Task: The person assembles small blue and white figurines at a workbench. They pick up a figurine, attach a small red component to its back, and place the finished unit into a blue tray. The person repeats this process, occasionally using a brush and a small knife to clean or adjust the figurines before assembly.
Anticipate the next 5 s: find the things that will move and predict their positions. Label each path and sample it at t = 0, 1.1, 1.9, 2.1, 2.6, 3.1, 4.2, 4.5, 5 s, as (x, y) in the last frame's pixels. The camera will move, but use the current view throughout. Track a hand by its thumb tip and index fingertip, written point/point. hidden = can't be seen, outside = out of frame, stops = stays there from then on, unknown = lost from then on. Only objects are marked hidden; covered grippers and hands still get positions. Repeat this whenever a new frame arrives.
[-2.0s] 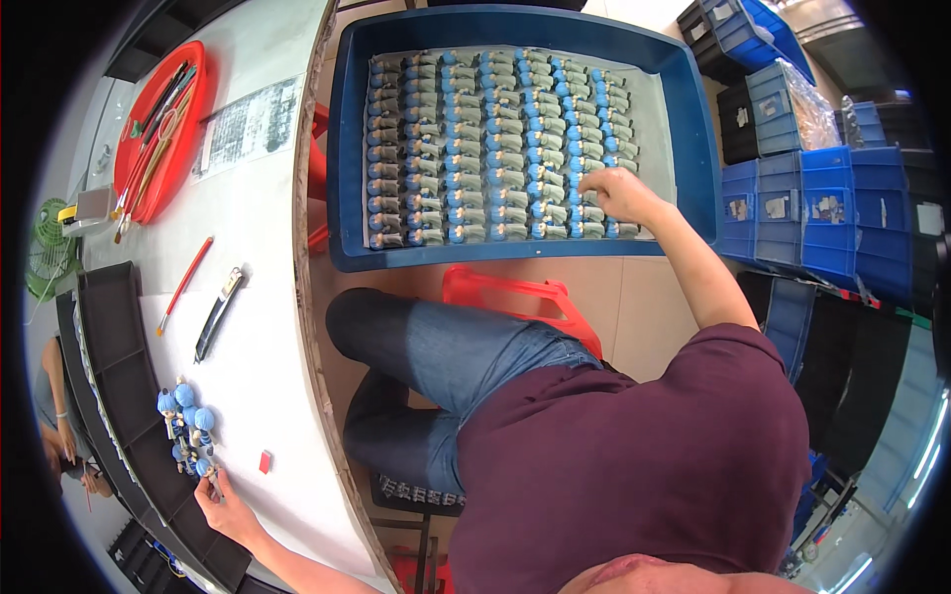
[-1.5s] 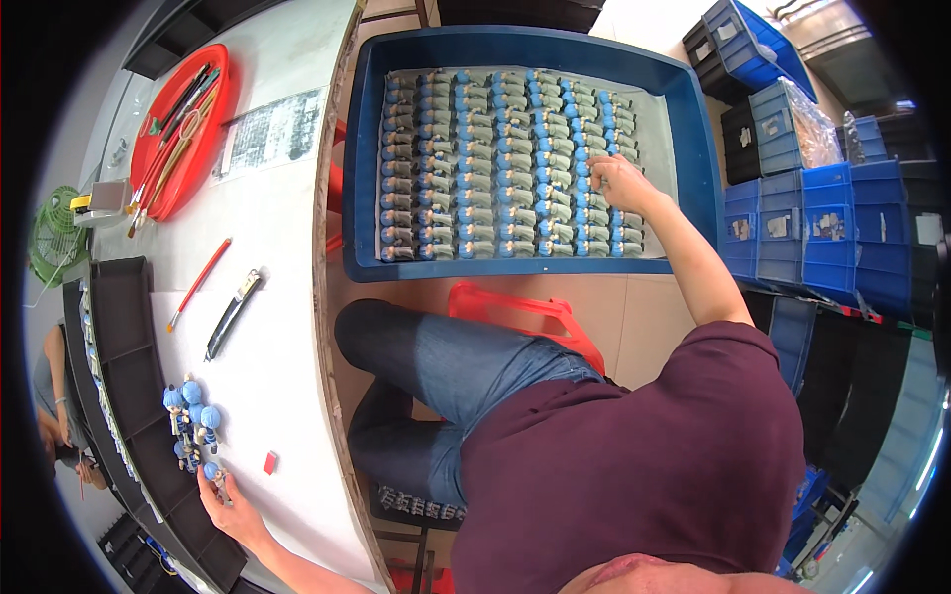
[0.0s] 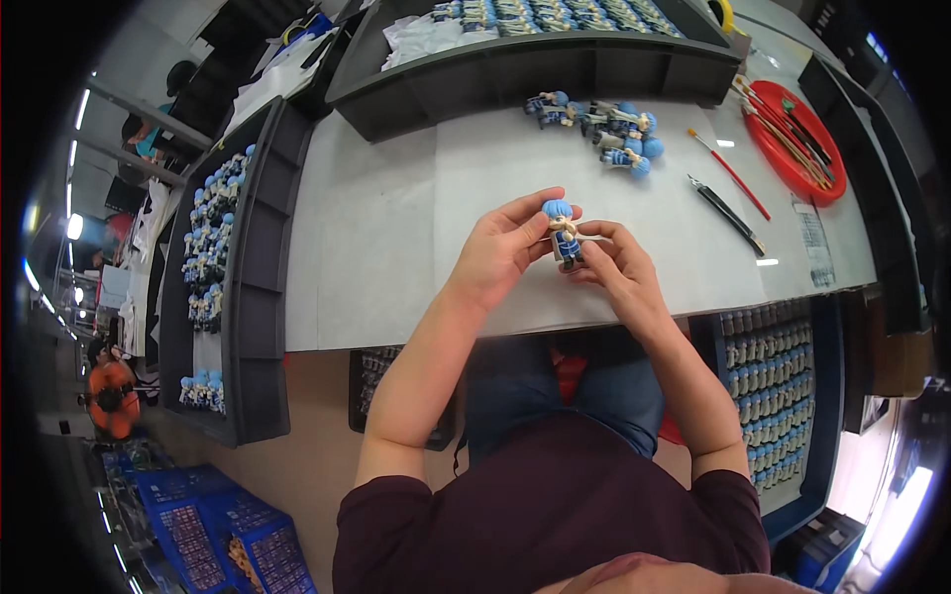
blue-haired figurine: (563, 235) (555, 243) (557, 243) (557, 243) (560, 238) (558, 239) (569, 256) stops
small red and gray block: (619, 237) (619, 237) (619, 237) (619, 237) hidden hidden (581, 251) (597, 227) hidden
left hand: (544, 213)/(560, 193) (523, 221)/(544, 212) (529, 224)/(548, 213) (530, 224)/(546, 214) (538, 236)/(540, 209) (542, 245)/(541, 211) (577, 282)/(566, 259) stops
right hand: (593, 247)/(586, 231) (579, 243)/(566, 234) (585, 240)/(572, 233) (585, 239)/(570, 232) (568, 265)/(589, 220) (588, 263)/(602, 223) (587, 248)/(588, 234) (601, 235)/(605, 220) (597, 236)/(607, 225)

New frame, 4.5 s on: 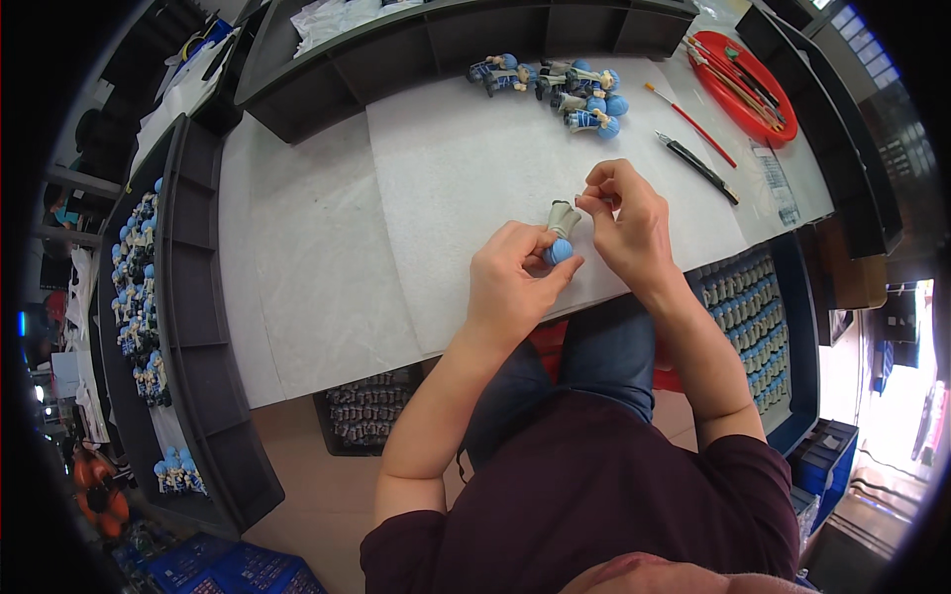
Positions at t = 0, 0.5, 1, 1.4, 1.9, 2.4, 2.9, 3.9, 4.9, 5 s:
small red and gray block: (581, 198) hidden hidden hidden hidden hidden hidden (607, 195) stops
left hand: (574, 261)/(556, 242) (577, 259)/(557, 241) (578, 259)/(558, 241) (578, 259)/(559, 241) (578, 258)/(559, 240) (577, 259)/(561, 240) (578, 259)/(559, 242) (562, 255)/(552, 206) (563, 262)/(566, 221) (567, 262)/(568, 222)
right hand: (586, 206)/(591, 189) (582, 207)/(594, 194) (586, 210)/(594, 199) (584, 215)/(593, 203) (587, 211)/(597, 202) (592, 209)/(602, 202) (587, 210)/(599, 208) (599, 243)/(609, 198) (623, 198)/(626, 178) (608, 195)/(610, 179)

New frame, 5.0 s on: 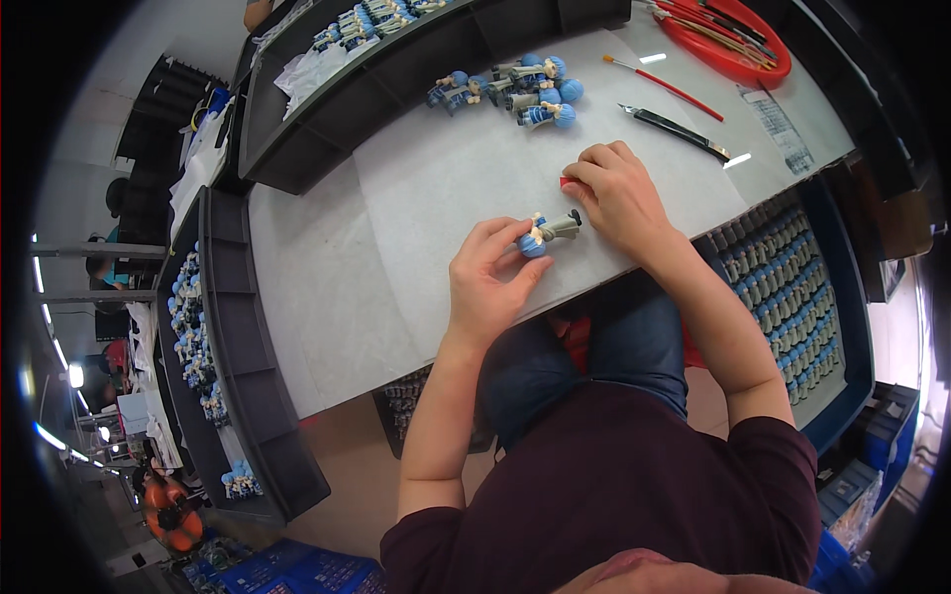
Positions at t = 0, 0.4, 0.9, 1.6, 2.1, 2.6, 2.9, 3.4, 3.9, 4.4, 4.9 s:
blue-haired figurine: (547, 233) (550, 237) (550, 239) (544, 238) (553, 239) (544, 240) (561, 257) (849, 329) (835, 349) (833, 350) hidden
small red and gray block: (568, 181) (569, 207) (562, 228) (553, 228) (595, 221) (583, 170) stops
left hand: (542, 260)/(533, 222) (553, 264)/(541, 237) (553, 265)/(541, 241) (557, 264)/(543, 240) (556, 263)/(544, 239) (533, 259)/(531, 249) (530, 271)/(533, 248) (510, 259)/(506, 235) (504, 266)/(501, 241) (506, 268)/(506, 243) (528, 271)/(529, 243)
right hand: (576, 184)/(574, 168) (575, 205)/(581, 200) (568, 230)/(569, 226) (569, 228)/(569, 220) (596, 219)/(598, 213) (560, 253)/(555, 228) (575, 270)/(577, 238) (847, 325)/(850, 326) (834, 354)/(840, 348) (832, 363)/(838, 348) (846, 339)/(856, 321)

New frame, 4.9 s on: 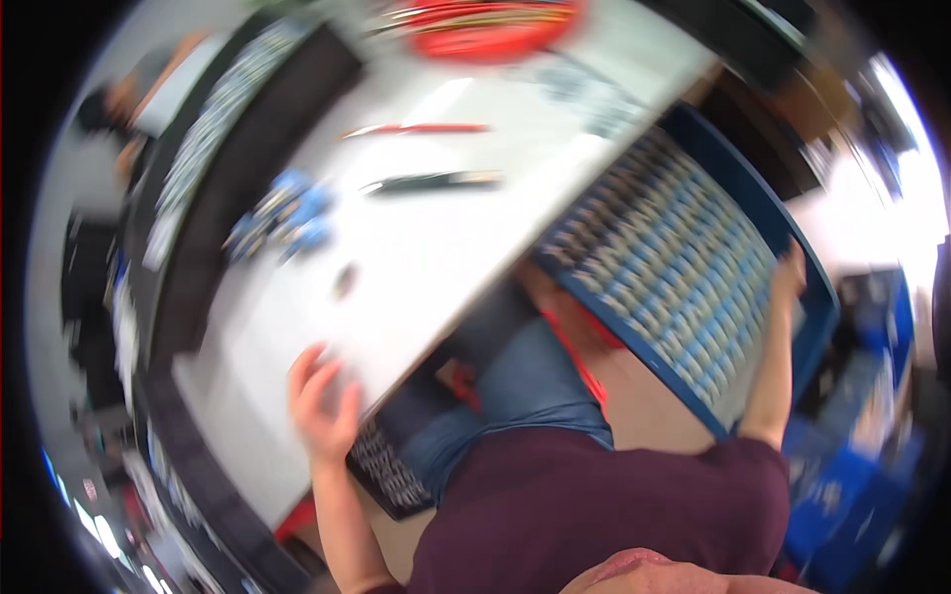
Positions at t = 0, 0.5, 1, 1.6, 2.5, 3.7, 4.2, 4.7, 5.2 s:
blue-haired figurine: (252, 258) (258, 268) (264, 277) (263, 371) (291, 387) (287, 380) (291, 382) (308, 382) (308, 387)
small red and gray block: (346, 279) (346, 279) (346, 279) (346, 279) (346, 279) (346, 279) (346, 279) (334, 293) (319, 350)
left hand: (347, 388)/(334, 367) (268, 270)/(259, 244) (279, 279)/(254, 257) (267, 375)/(251, 339) (272, 381)/(275, 359) (283, 393)/(271, 363) (302, 392)/(279, 367) (332, 389)/(307, 372) (334, 391)/(307, 381)
right hand: (783, 260)/(789, 235) (443, 306)/(409, 299) (371, 333)/(345, 323) (302, 393)/(287, 370) (313, 383)/(299, 364) (317, 388)/(294, 348) (326, 357)/(293, 338) (339, 294)/(326, 287) (316, 354)/(309, 342)

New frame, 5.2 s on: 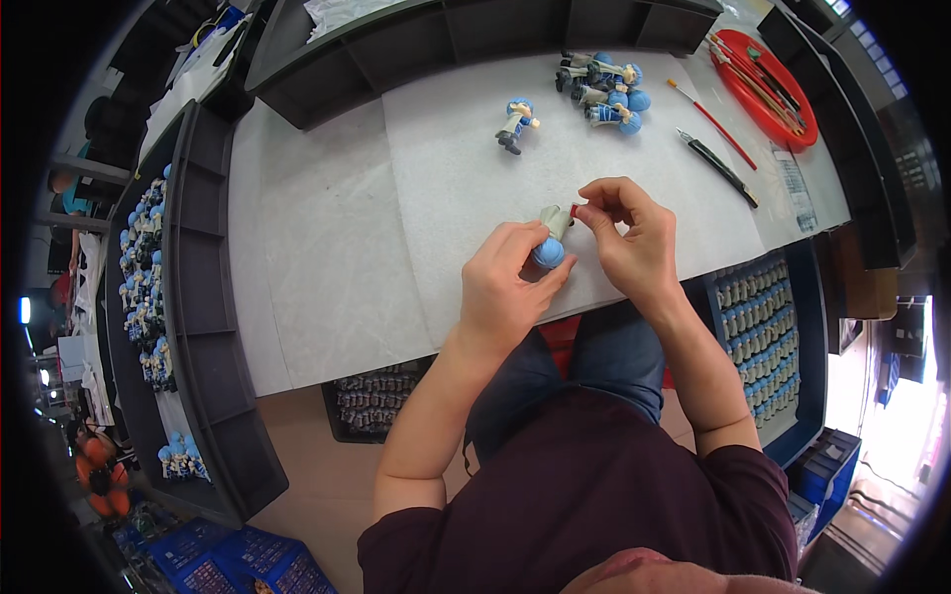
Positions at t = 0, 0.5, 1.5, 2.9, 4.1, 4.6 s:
blue-haired figurine: (553, 236) (553, 237) (561, 234) (792, 409) hidden hidden
small red and gray block: (576, 212) (566, 218) (605, 186) (610, 198) stops
left hand: (566, 260)/(548, 230) (570, 263)/(553, 233) (571, 258)/(560, 228) (520, 249)/(526, 210) (550, 263)/(561, 241) (527, 131)/(513, 91)
right hand: (577, 213)/(581, 198) (572, 217)/(587, 204) (610, 183)/(632, 174) (787, 414)/(795, 408) (762, 411)/(767, 403) (580, 248)/(573, 228)

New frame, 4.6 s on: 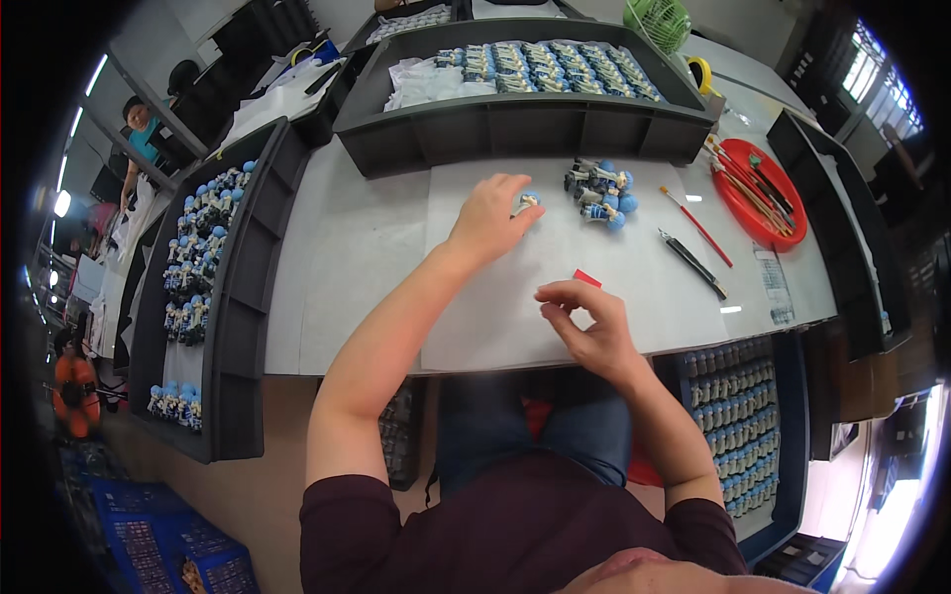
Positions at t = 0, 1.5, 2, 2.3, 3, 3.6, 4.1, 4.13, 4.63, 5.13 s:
blue-haired figurine: (526, 205) (532, 281) (533, 284) (525, 282) (519, 290) (528, 284) (536, 288) stops
black utility knife: (694, 263) (694, 263) (694, 263) (694, 263) (694, 263) (694, 263) (690, 260) (681, 261) (603, 305) (603, 304)
left hand: (533, 219)/(528, 185) (510, 267)/(519, 251) (512, 268)/(518, 252) (506, 270)/(510, 252) (501, 270)/(510, 252) (531, 298)/(520, 252) (551, 321)/(530, 254) (551, 322)/(530, 255) (553, 320)/(534, 254) (556, 322)/(538, 261)
right hand: (551, 312)/(547, 294) (542, 308)/(551, 274) (545, 307)/(549, 276) (540, 308)/(545, 279) (594, 277)/(608, 247) (668, 252)/(665, 241) (672, 259)/(671, 245) (663, 262)/(661, 247) (562, 308)/(567, 291) (557, 308)/(566, 292)

